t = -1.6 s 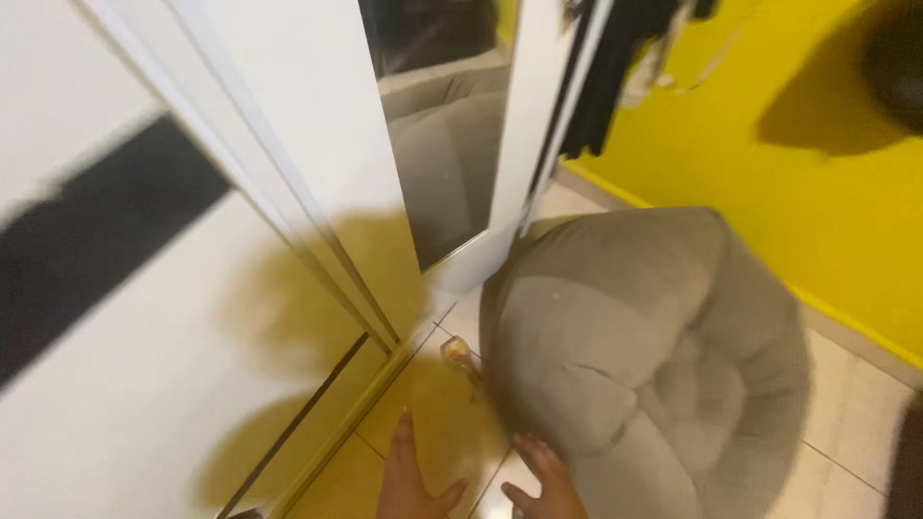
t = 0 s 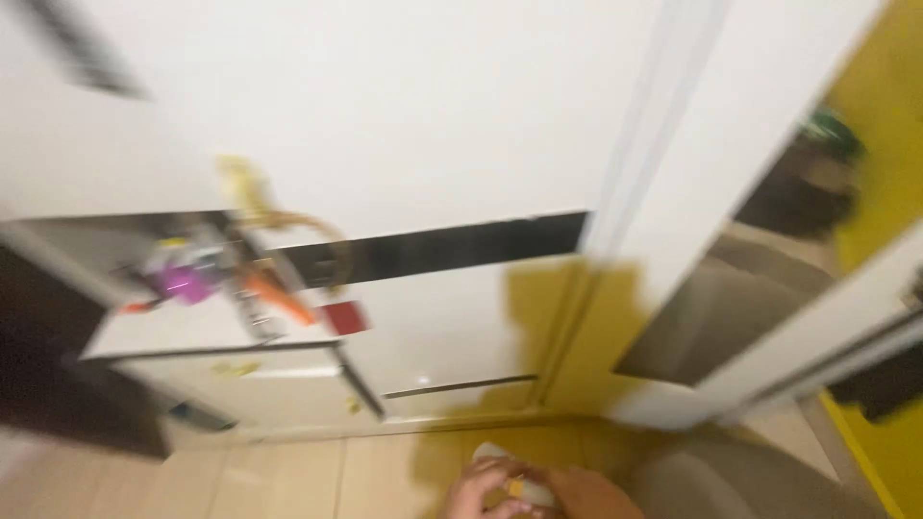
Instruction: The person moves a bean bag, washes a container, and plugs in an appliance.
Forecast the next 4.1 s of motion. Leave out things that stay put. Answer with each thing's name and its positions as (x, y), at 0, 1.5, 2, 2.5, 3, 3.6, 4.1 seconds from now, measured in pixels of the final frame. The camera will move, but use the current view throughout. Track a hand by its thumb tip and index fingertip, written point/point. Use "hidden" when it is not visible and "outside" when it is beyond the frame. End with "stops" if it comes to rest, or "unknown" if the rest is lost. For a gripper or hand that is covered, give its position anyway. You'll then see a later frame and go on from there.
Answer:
small clear bottle: (512, 477) outside outside (22, 286) stops
pink perfume bottle: (183, 283) (150, 282) (168, 285) (162, 277) stops
left hand: (523, 507)/(519, 470) outside (18, 309)/(13, 315) (49, 302)/(41, 307) (61, 310)/(48, 313) (67, 306)/(55, 300) (69, 310)/(57, 301)

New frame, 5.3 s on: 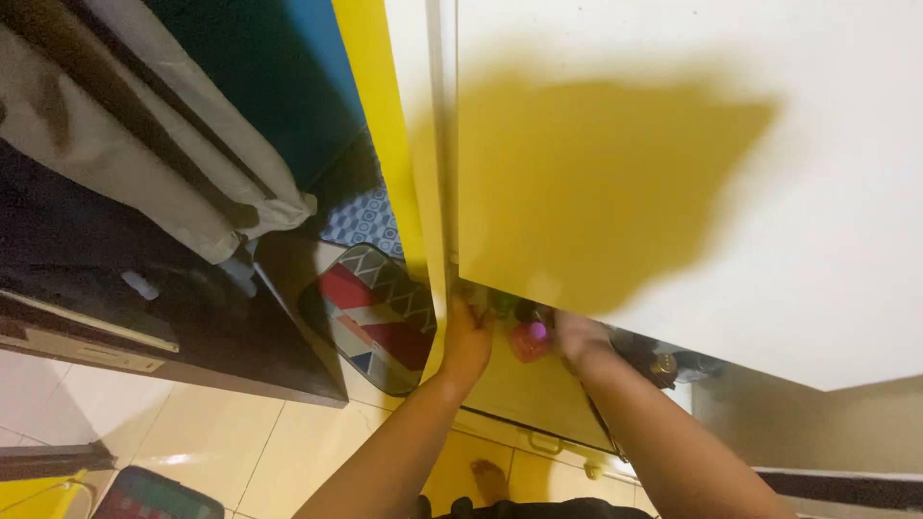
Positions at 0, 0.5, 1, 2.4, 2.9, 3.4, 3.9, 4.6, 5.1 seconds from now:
small clear bottle: (472, 303) (479, 293) (511, 306) stops
left hand: (490, 309)/(471, 290) (497, 291)/(485, 280) (511, 518)/(482, 409) outside outside outside outside outside outside
right hand: (557, 301)/(558, 302) (568, 339)/(564, 328) outside/(560, 458) outside outside outside outside outside outside

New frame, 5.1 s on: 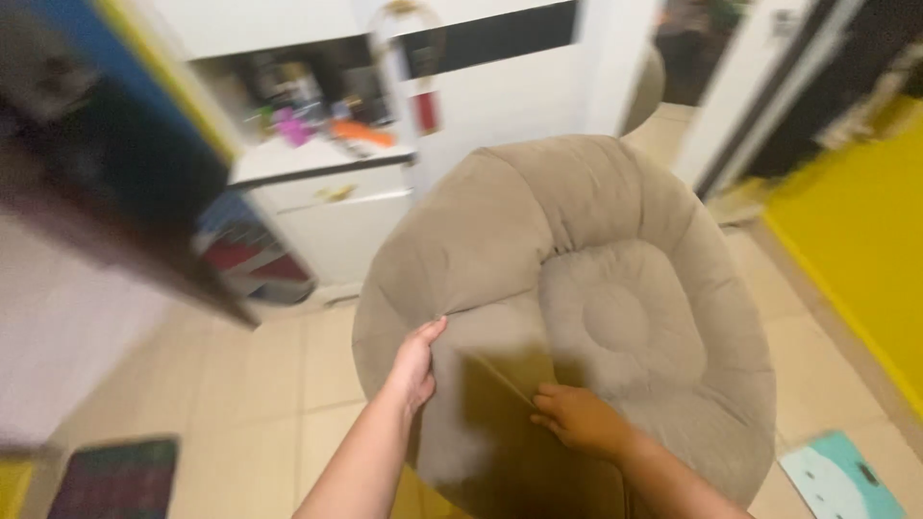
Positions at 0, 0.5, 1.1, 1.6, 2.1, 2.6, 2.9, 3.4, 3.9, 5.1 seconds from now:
grey-beige bean bag chair: (562, 329) (291, 429) (147, 464) (49, 423) outside (7, 352) (11, 322) outside outside outside
left hand: (444, 318)/(457, 320) (82, 497)/(119, 470) outside outside outside outside outside outside outside outside
right hand: (536, 423)/(545, 415) (279, 441)/(274, 440) (77, 376)/(86, 370) outside outside outside outside outside outside outside

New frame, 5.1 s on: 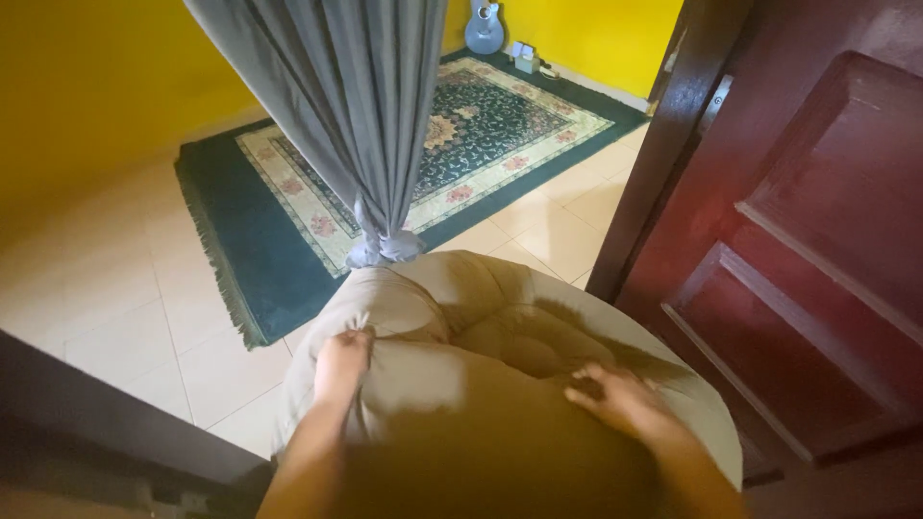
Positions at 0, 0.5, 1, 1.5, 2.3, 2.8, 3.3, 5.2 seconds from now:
grey-beige bean bag chair: (498, 396) (465, 365) (407, 314) (380, 237) (414, 170) (439, 108) (452, 89) (467, 34)
left hand: (366, 329)/(367, 343) (341, 298)/(345, 310) (394, 215)/(402, 224) (373, 145)/(379, 152) (408, 93)/(407, 99) (435, 14)/(435, 19) outside outside
right hand: (571, 397)/(583, 374) (606, 382)/(630, 369) (532, 245)/(533, 241) (452, 165)/(451, 158) unknown

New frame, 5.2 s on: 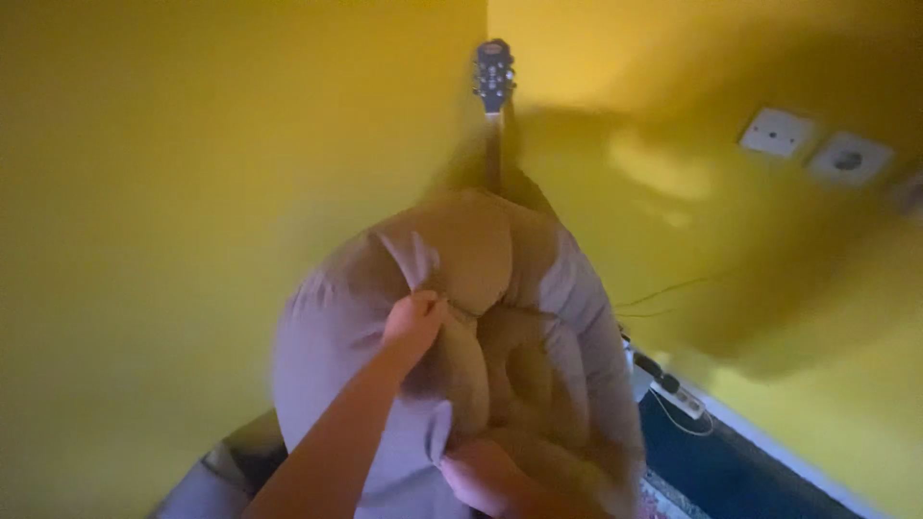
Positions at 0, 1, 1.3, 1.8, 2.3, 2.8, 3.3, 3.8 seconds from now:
grey-beige bean bag chair: (459, 360) (422, 383) (428, 378) (424, 393) (440, 399) (479, 394) (484, 377) (484, 377)
left hand: (443, 304)/(437, 308) (412, 320)/(410, 329) (389, 296)/(390, 301) (389, 327)/(390, 333) (423, 357)/(415, 358) (402, 386)/(386, 384) outside outside
right hand: outside/(392, 498) (476, 390)/(473, 351) (464, 342)/(459, 303) (523, 367)/(508, 330) (538, 368)/(516, 331) (507, 396)/(481, 361) (363, 471)/(329, 438) outside

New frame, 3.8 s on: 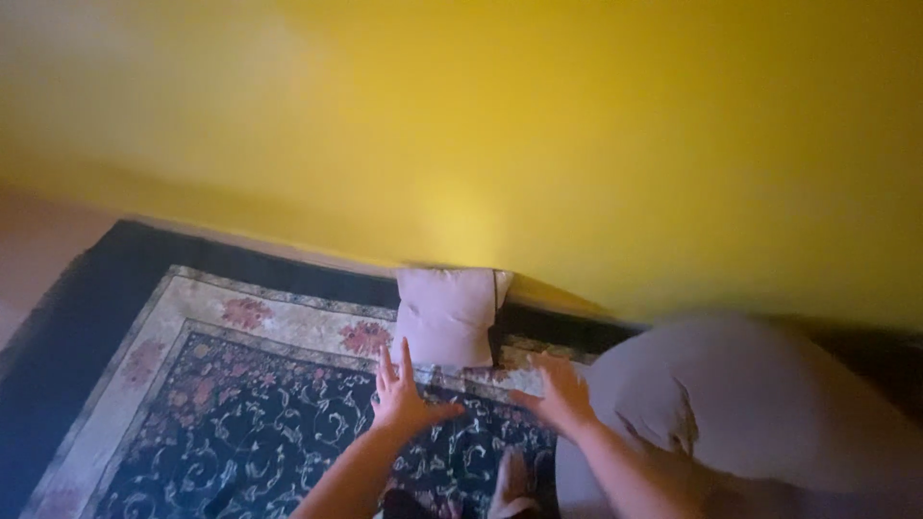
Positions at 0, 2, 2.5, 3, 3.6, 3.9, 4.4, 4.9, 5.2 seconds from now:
beige cushion: (447, 317) (407, 373) outside outside outside outside outside stops
navy blue cushion: (499, 332) hidden (536, 496) outside outside outside outside outside outside
left hand: (460, 417)/(398, 338) (440, 358)/(443, 336) outside outside outside outside outside outside outside

